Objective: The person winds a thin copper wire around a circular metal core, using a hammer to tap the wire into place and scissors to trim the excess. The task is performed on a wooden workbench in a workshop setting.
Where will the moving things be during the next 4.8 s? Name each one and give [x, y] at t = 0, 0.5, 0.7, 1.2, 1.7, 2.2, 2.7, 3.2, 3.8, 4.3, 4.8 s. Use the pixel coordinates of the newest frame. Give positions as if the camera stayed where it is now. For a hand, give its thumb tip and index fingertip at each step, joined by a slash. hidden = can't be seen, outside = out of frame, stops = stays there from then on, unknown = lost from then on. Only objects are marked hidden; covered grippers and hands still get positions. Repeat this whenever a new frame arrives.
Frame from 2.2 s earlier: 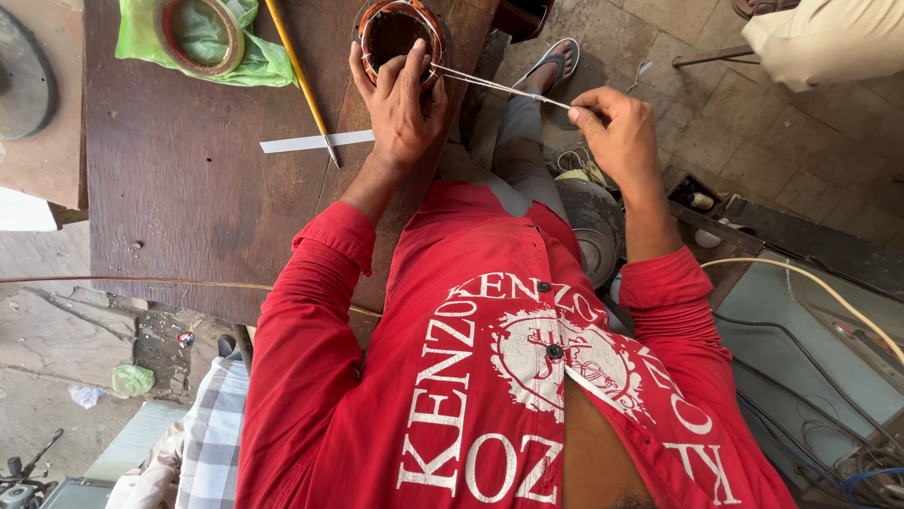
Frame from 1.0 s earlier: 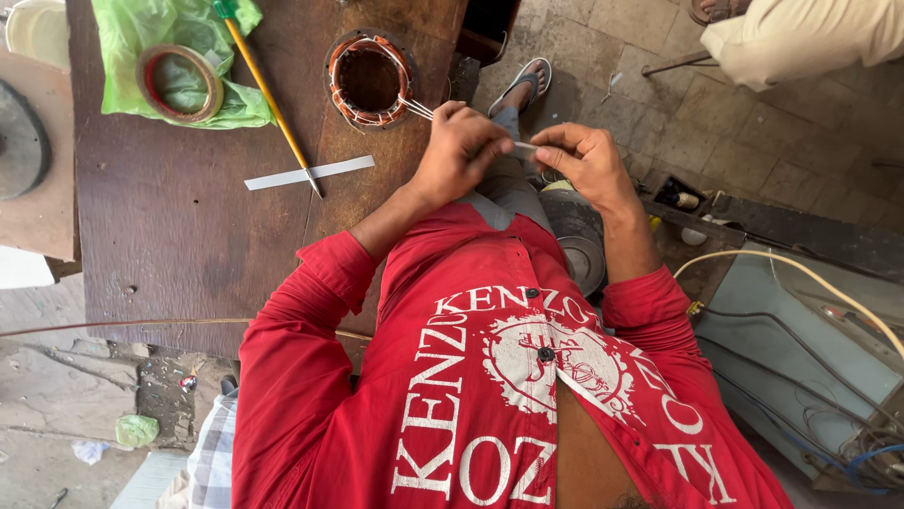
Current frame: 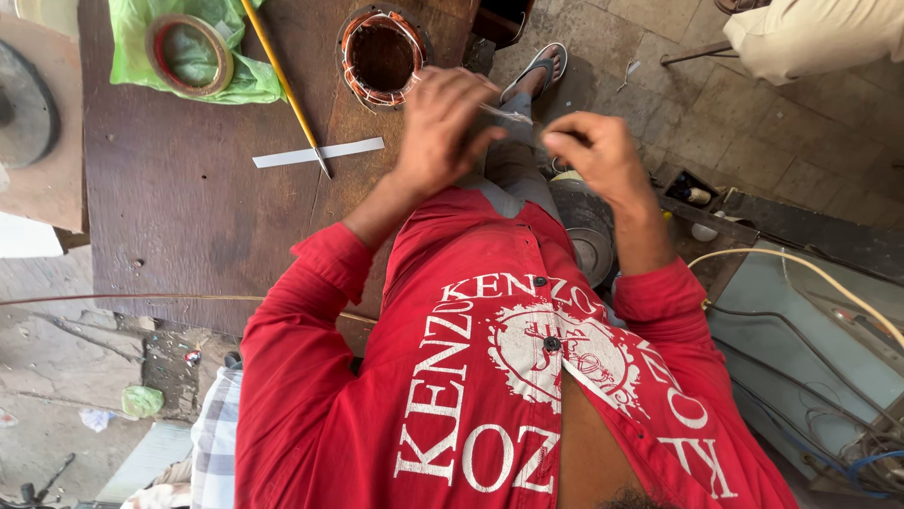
copper-wound circular stator core: [381, 58] [379, 56] [385, 60] [384, 57] [390, 64] [398, 68] [407, 61] [411, 99] [406, 116] [410, 109] [407, 101]
white lacing string: [506, 115] [563, 106] [504, 135] [442, 84] [443, 94] [436, 101] [439, 99] [439, 134] [439, 148] [580, 162] [645, 179]
left hand: [495, 134]/[483, 93] [412, 105]/[396, 68] [410, 103]/[399, 66] [412, 111]/[410, 95] [413, 114]/[419, 95] [411, 117]/[426, 95] [427, 108]/[426, 87] [435, 132]/[436, 107] [434, 152]/[429, 132] [429, 153]/[442, 115] [428, 148]/[439, 102]
right hand: [552, 139]/[548, 136] [708, 143]/[711, 141] [631, 118]/[641, 104] [467, 91]/[462, 108] [460, 63]/[459, 82] [444, 98]/[462, 105] [450, 102]/[472, 114] [447, 133]/[471, 139] [454, 151]/[472, 146] [780, 181]/[784, 177] outside

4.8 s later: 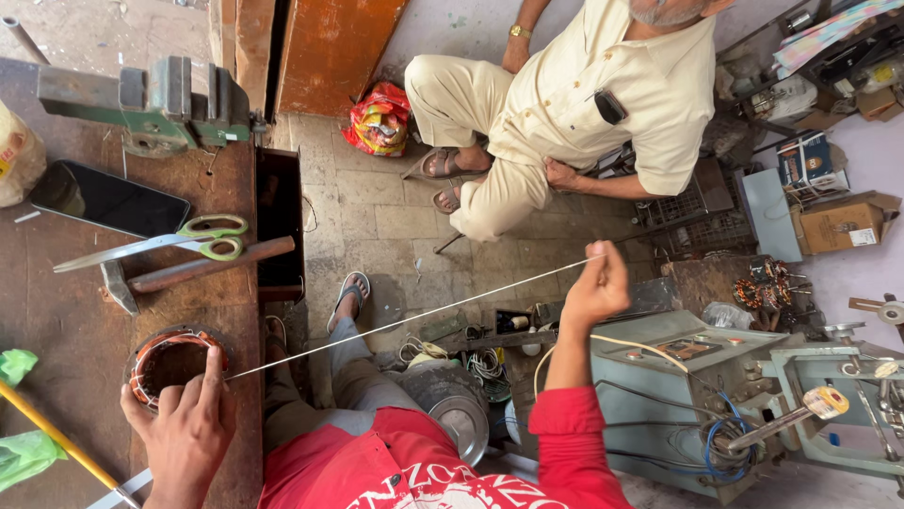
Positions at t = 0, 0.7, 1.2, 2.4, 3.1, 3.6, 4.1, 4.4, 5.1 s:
copper-wound circular stator core: [178, 368] [174, 343] [144, 343] [142, 343] [167, 346] [161, 335] [183, 346] [176, 364] [174, 367]
white lacing string: [410, 318] [308, 329] [230, 338] [260, 294] [223, 347] [213, 332] [216, 360] [217, 374] [366, 311]
left hand: [223, 393]/[213, 351] [222, 364]/[203, 332] [193, 363]/[154, 336] [197, 358]/[139, 341] [196, 367]/[163, 332] [205, 358]/[183, 340] [222, 359]/[221, 342] [217, 375]/[208, 364] [217, 377]/[204, 350]
right hand: [598, 246]/[605, 242] [234, 327]/[227, 337] [265, 327]/[266, 327] [359, 247]/[366, 250] [228, 346]/[222, 320] [218, 334]/[226, 331] [232, 355]/[249, 352] [230, 370]/[245, 364] [478, 261]/[480, 259]

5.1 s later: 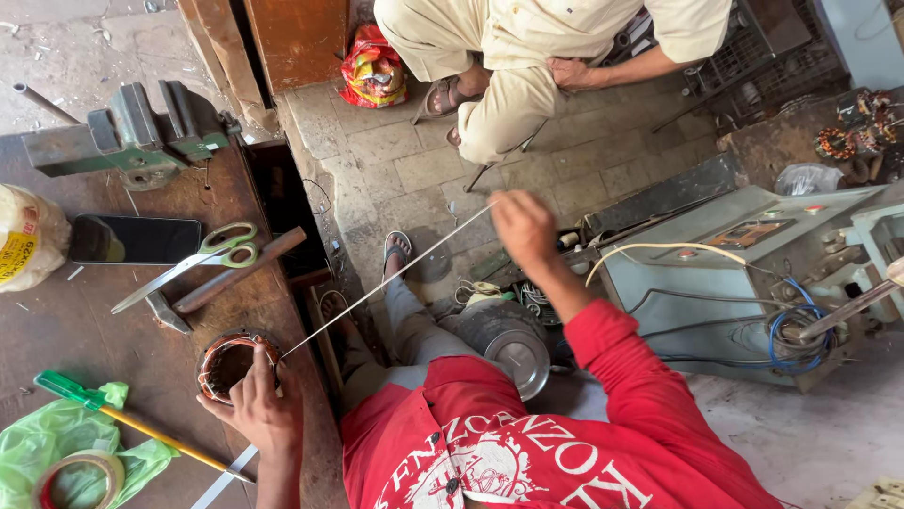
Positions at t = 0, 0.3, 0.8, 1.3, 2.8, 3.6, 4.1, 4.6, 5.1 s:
copper-wound circular stator core: [237, 368] [235, 370] [232, 365] [222, 366] [201, 349] [208, 349] [213, 342] [215, 339] [238, 362]
white lacing string: [388, 280] [409, 267] [264, 347] hidden [286, 297] [252, 335] [260, 343] [267, 339] [348, 294]
left hand: [277, 368]/[258, 348] [274, 370]/[260, 346] [278, 366]/[236, 356] [249, 355]/[218, 342] [252, 344]/[186, 352] [253, 362]/[222, 350] [259, 351]/[241, 347] [257, 348]/[243, 347] [279, 364]/[266, 361]
right hand: [492, 200]/[493, 197] [533, 167]/[536, 159] [255, 344]/[254, 346] [317, 323]/[318, 320] [371, 233]/[368, 235] [274, 303]/[274, 325] [260, 334]/[275, 327] [273, 336]/[297, 326] [415, 231]/[415, 228]

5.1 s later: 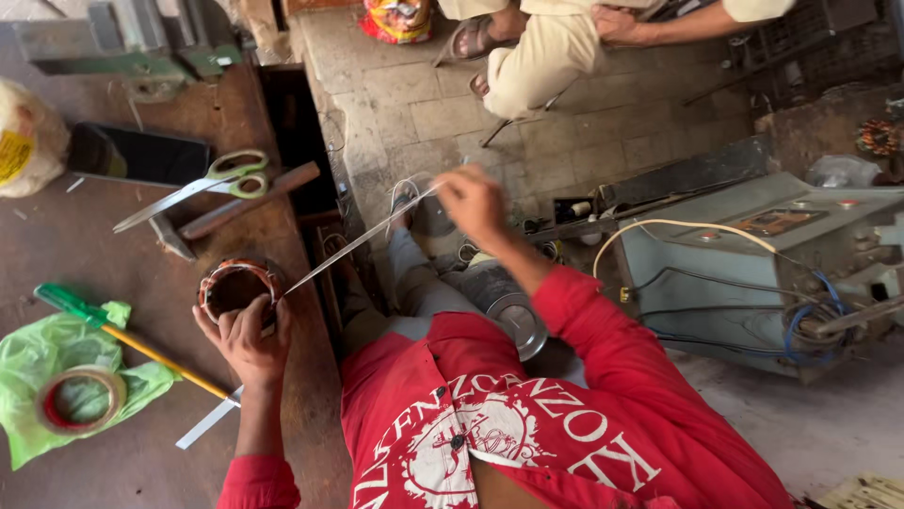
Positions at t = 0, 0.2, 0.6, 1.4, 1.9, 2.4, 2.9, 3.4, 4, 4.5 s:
copper-wound circular stator core: [239, 293] [238, 295] [245, 290] [201, 277] [210, 282] [200, 282] [212, 283] [210, 282] [240, 296] [239, 297]
white lacing string: [360, 240] [414, 230] [324, 273] [292, 276] [280, 273] [268, 247] [265, 278] [274, 277] [284, 296] [280, 302]
left hand: [280, 302]/[267, 296] [279, 302]/[270, 298] [281, 303]/[252, 286] [247, 286]/[191, 272] [259, 290]/[215, 274] [257, 289]/[201, 273] [258, 300]/[252, 288] [256, 302]/[253, 286] [276, 311]/[275, 297] [282, 307]/[264, 299]
right hand: [439, 185]/[439, 182] [545, 151]/[551, 146] [340, 218]/[332, 224] [309, 257]/[312, 258] [271, 263]/[282, 277] [347, 197]/[348, 201] [282, 284]/[278, 260] [275, 251]/[289, 263] [291, 296]/[309, 289] [287, 301]/[310, 290]

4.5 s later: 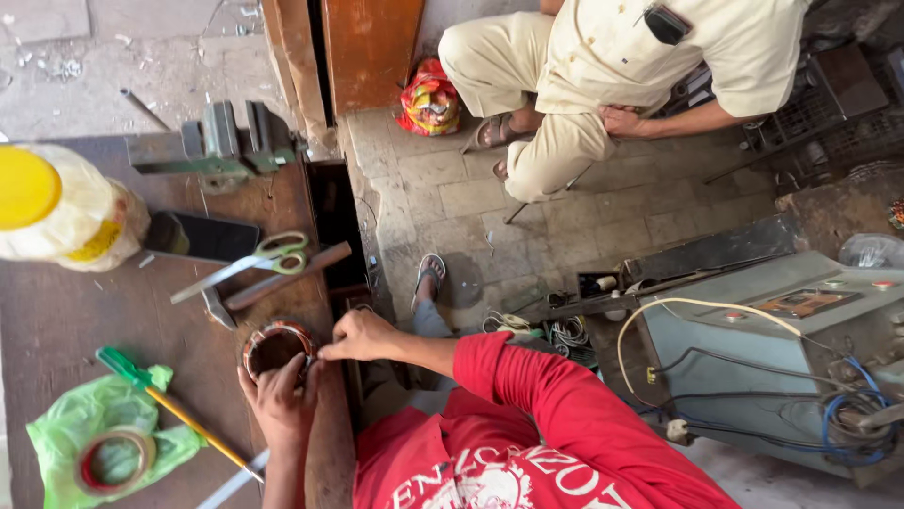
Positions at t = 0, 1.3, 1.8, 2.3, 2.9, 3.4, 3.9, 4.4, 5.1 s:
copper-wound circular stator core: [278, 355] [261, 328] [267, 326] [264, 325] [265, 324] [267, 323] [265, 322] [265, 323] [282, 327]
white lacing string: [315, 359] [331, 316] [335, 320] [336, 329] [304, 337] [329, 318] [323, 319] [309, 304] [331, 321]
left hand: [317, 364]/[300, 356] [309, 335]/[276, 316] [311, 334]/[259, 322] [309, 332]/[256, 321] [308, 330]/[285, 314] [312, 331]/[262, 321] [308, 331]/[264, 319] [307, 328]/[261, 316] [313, 343]/[309, 335]
right hand: [322, 358]/[343, 347] [323, 309]/[325, 309] [352, 306]/[354, 307] [326, 331]/[326, 331] [304, 331]/[298, 326] [346, 320]/[353, 315] [317, 320]/[325, 315] [337, 281]/[336, 285] [341, 326]/[336, 305]

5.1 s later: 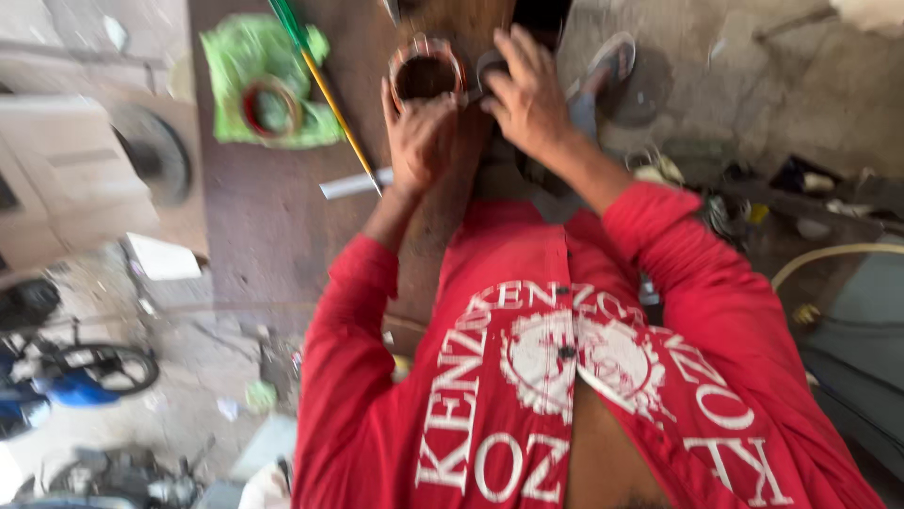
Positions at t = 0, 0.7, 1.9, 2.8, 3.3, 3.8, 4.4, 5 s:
copper-wound circular stator core: [427, 76] [428, 64] [423, 71] [414, 72] [416, 75] [414, 71] [407, 67] [403, 65]
white lacing string: [476, 96] [476, 96] [468, 94] [474, 36] [476, 38] [462, 104] [583, 68] [461, 83]
left hand: [450, 113]/[451, 101] [451, 114]/[458, 93] [458, 100]/[450, 88] [454, 97]/[439, 85] [455, 93]/[442, 82] [439, 104]/[433, 89] [434, 105]/[429, 104] [443, 113]/[420, 70]
right hand: [484, 108]/[490, 79] [488, 67]/[496, 103] [481, 81]/[483, 87] [450, 55]/[459, 54] [444, 48]/[451, 41] [469, 101]/[502, 104] [740, 28]/[745, 15] [447, 75]/[435, 69]

